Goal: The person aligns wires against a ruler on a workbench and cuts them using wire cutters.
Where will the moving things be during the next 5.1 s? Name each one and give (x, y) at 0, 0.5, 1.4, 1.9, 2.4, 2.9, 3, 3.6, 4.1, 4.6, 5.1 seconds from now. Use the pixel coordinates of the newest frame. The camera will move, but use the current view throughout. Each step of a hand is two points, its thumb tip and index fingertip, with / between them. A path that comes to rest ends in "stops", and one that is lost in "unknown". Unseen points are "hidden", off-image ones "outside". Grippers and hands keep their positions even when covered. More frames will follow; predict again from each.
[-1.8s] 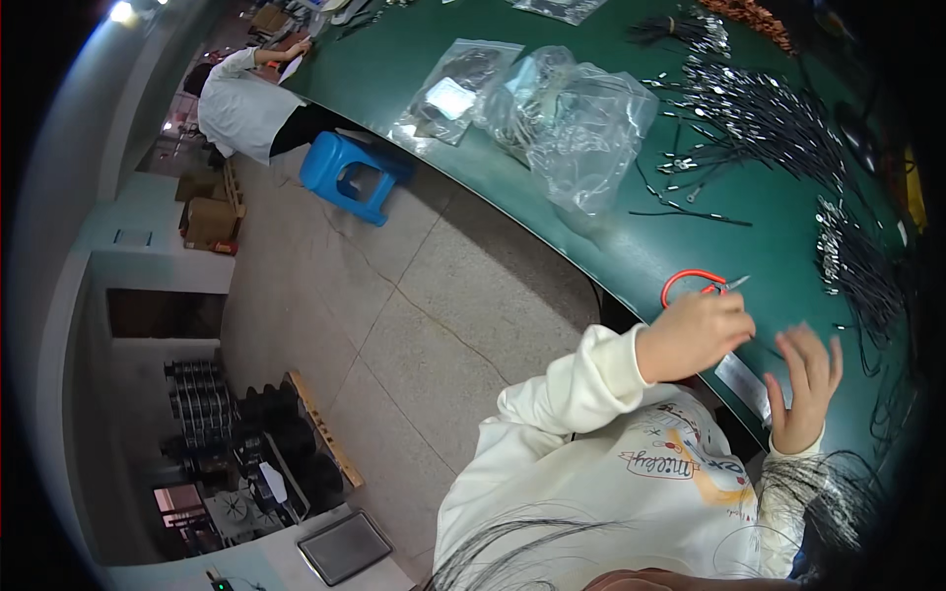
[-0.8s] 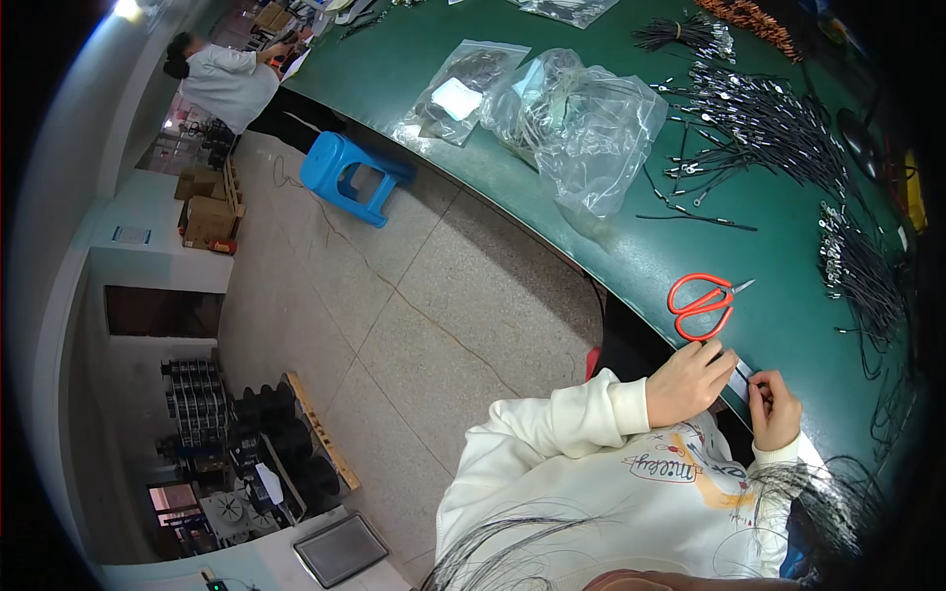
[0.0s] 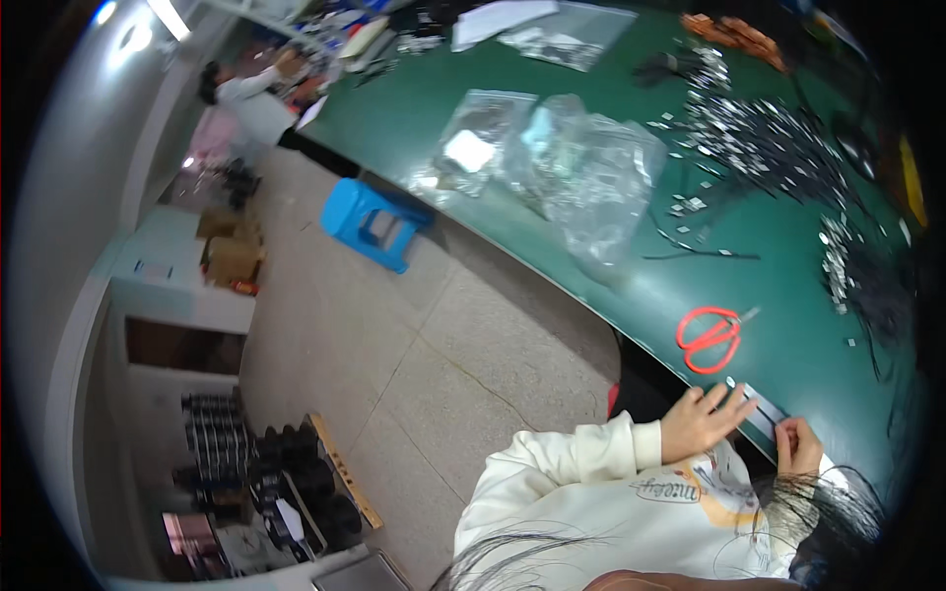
short black wire with ring terminal: (761, 411) (752, 416) (743, 412) (741, 414) (744, 412) (724, 259) (716, 260) (729, 196) hidden hidden hidden
short black wire with ring terminal: (709, 254) (709, 254) (709, 254) (709, 254) (709, 254) (709, 254) (709, 254) (718, 189) hidden hidden hidden
pair of black wires with terminals: hidden hidden hidden hidden hidden hidden hidden hidden (868, 351) (824, 419) (822, 412)
left hand: (724, 418)/(752, 397) (718, 415)/(741, 404) (701, 412)/(732, 400) (701, 416)/(732, 404) (716, 401)/(731, 394) (703, 295)/(710, 279) (697, 306)/(704, 293) (715, 215)/(714, 208) (745, 336)/(754, 323) (807, 416)/(837, 379) (791, 409)/(796, 403)
right hand: (783, 428)/(784, 429) (750, 461)/(757, 437) (723, 472)/(759, 429) (728, 476)/(760, 432) (742, 471)/(769, 434) (812, 438)/(822, 411) (834, 422)/(843, 395) (846, 392)/(853, 375) (860, 342)/(864, 336) (807, 409)/(816, 402) (792, 415)/(802, 413)

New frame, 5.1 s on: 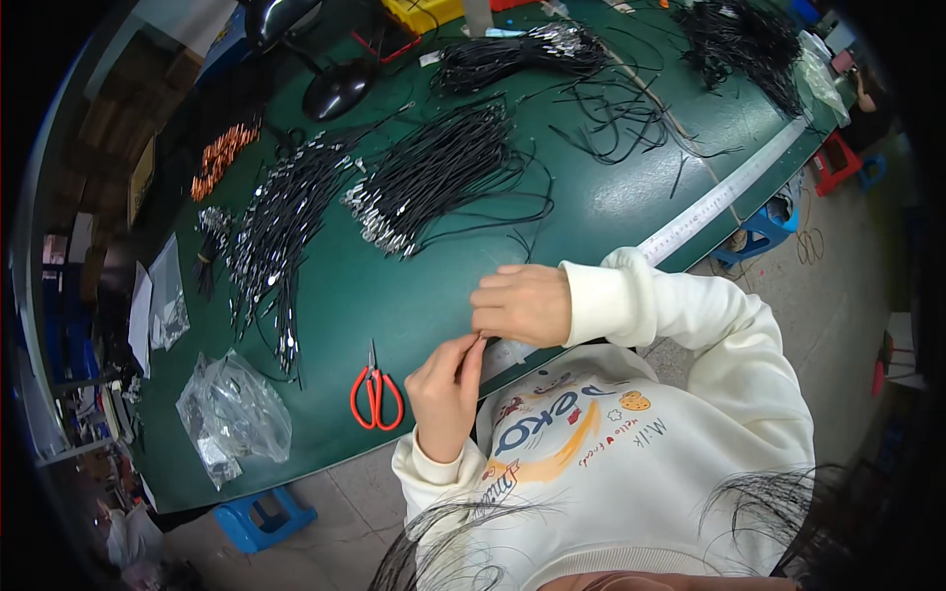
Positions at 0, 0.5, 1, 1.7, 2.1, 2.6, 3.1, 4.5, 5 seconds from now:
pair of black wires with terminals: (510, 295) (442, 296) (553, 327) (578, 331) (525, 353) stops
left hand: (476, 346)/(472, 338) (392, 383)/(394, 392) (495, 365)/(492, 364) (505, 396)/(500, 383) (450, 398)/(443, 393) (453, 404)/(445, 395) (443, 402)/(437, 395) stops
right hand: (489, 340)/(494, 326) (496, 204)/(495, 199) (526, 359)/(517, 345) (513, 389)/(517, 384) (485, 375)/(487, 367) (472, 388)/(475, 380) (470, 382)/(472, 376) (478, 371)/(481, 369) (479, 378)/(488, 370)

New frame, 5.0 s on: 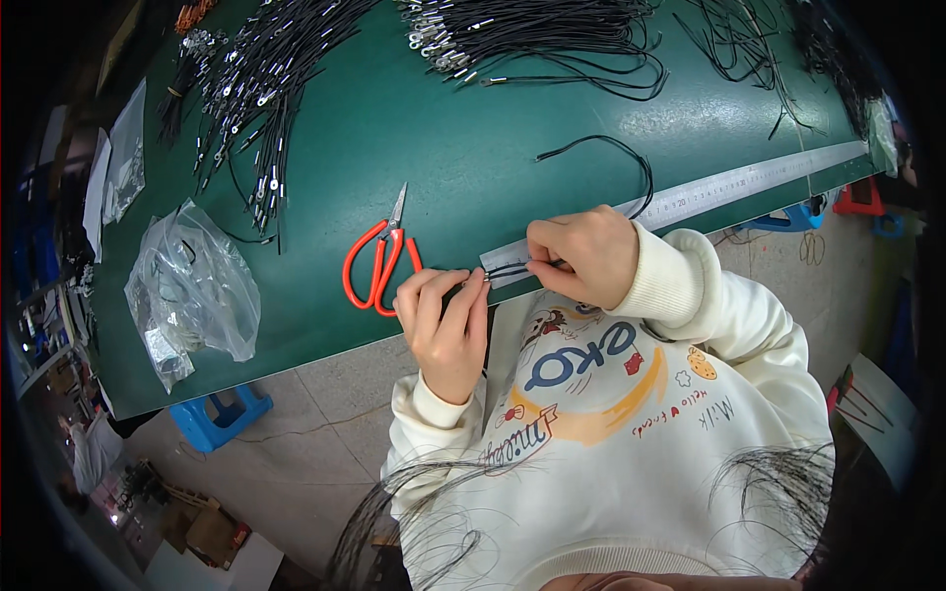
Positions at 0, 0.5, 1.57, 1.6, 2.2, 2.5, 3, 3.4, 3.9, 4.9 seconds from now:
red-handled scissors: (386, 254) (386, 254) (386, 254) (386, 254) (386, 254) (386, 254) (386, 254) (381, 263) (526, 350) (544, 292)
pair of black wires with terminals: (603, 241) (602, 241) (589, 257) (590, 257) (601, 241) (600, 241) (599, 240) (595, 238) (583, 219) (552, 223)
left hand: (481, 288)/(479, 274) (476, 291)/(475, 275) (488, 290)/(489, 277) (488, 290)/(489, 276) (485, 289)/(486, 277) (487, 290)/(486, 278) (450, 290)/(440, 277) (371, 298)/(365, 265) (526, 352)/(535, 320) (542, 293)/(544, 265)
right hand: (539, 263)/(552, 254) (535, 261)/(550, 248) (599, 259)/(610, 271) (602, 258)/(613, 271) (615, 238)/(629, 244) (620, 237)/(634, 243) (617, 234)/(627, 239) (616, 234)/(622, 241) (613, 230)/(610, 253) (583, 228)/(577, 243)

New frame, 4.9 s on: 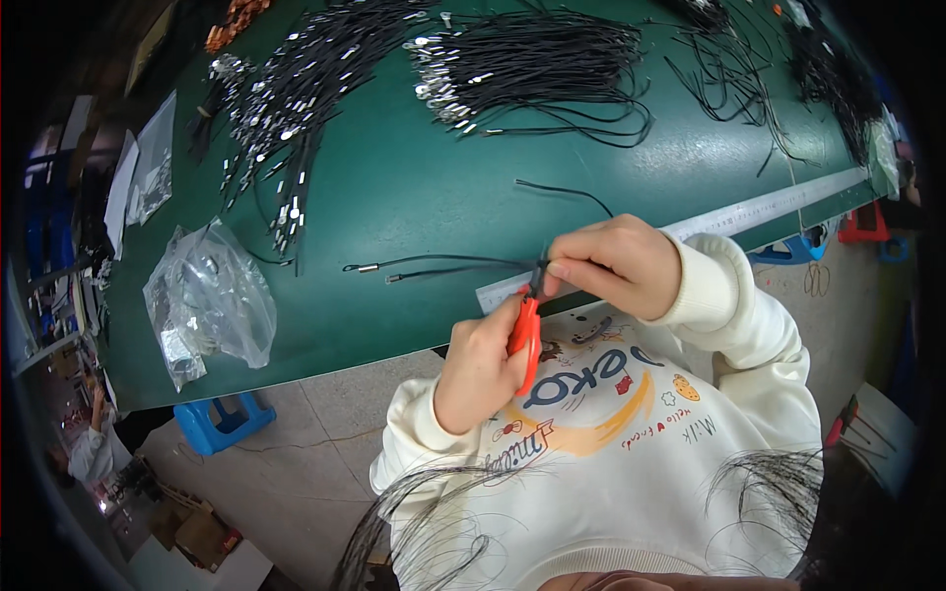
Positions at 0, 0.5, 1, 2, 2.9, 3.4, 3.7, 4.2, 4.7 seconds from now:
red-handled scissors: (528, 325) (431, 285) (355, 231) (398, 258) stops
pair of black wires with terminals: (532, 264) (424, 216) (764, 67) hidden hidden hidden hidden hidden hidden
small bunch of black wires with terminals: hidden hidden hidden (577, 117) (569, 258) (622, 318) (624, 343) (599, 286) (591, 288)
left hand: (526, 326)/(530, 300) (460, 287)/(470, 274) (363, 247)/(350, 223) (430, 254)/(416, 223) (514, 285)/(518, 290) (539, 341)/(533, 359) (551, 358)/(540, 366) (482, 328)/(471, 300) (473, 318)/(474, 304)
right hand: (559, 270)/(556, 282) (431, 213)/(454, 226) (755, 60)/(750, 46) (598, 117)/(591, 140) (592, 252)/(560, 196) (667, 324)/(679, 310) (644, 350)/(651, 325) (534, 305)/(545, 307) (529, 309)/(542, 297)

